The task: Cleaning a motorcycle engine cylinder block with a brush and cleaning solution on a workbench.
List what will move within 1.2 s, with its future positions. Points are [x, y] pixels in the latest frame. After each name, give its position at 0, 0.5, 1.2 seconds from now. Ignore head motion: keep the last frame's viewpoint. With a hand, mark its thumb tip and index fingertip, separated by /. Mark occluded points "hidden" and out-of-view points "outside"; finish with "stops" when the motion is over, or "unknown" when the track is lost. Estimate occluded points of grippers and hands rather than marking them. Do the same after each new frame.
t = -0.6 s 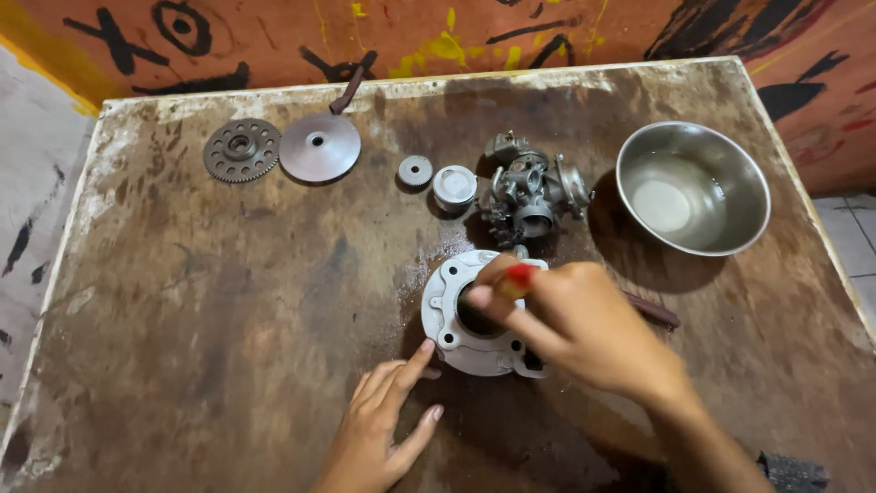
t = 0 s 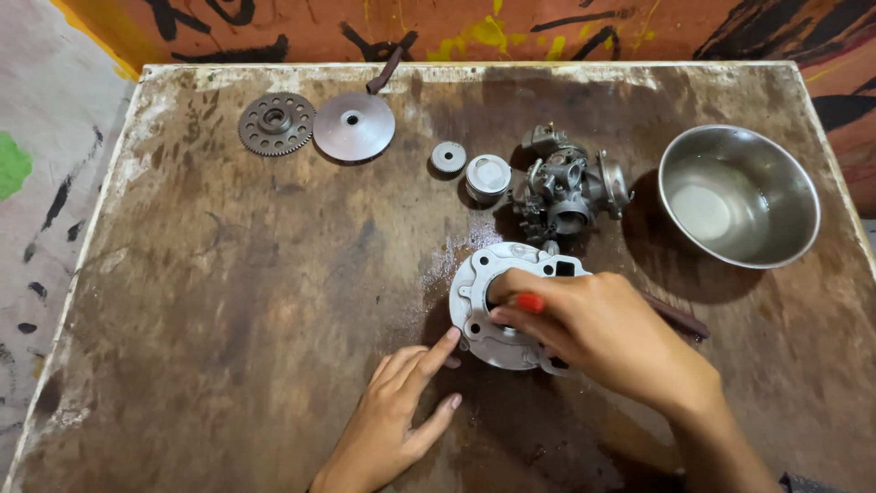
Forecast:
wooden brush with red-tipped handle: [519, 307] [520, 300] [539, 291]
right hand: [502, 317]/[509, 302] [506, 316]/[512, 298] [515, 311]/[510, 279]

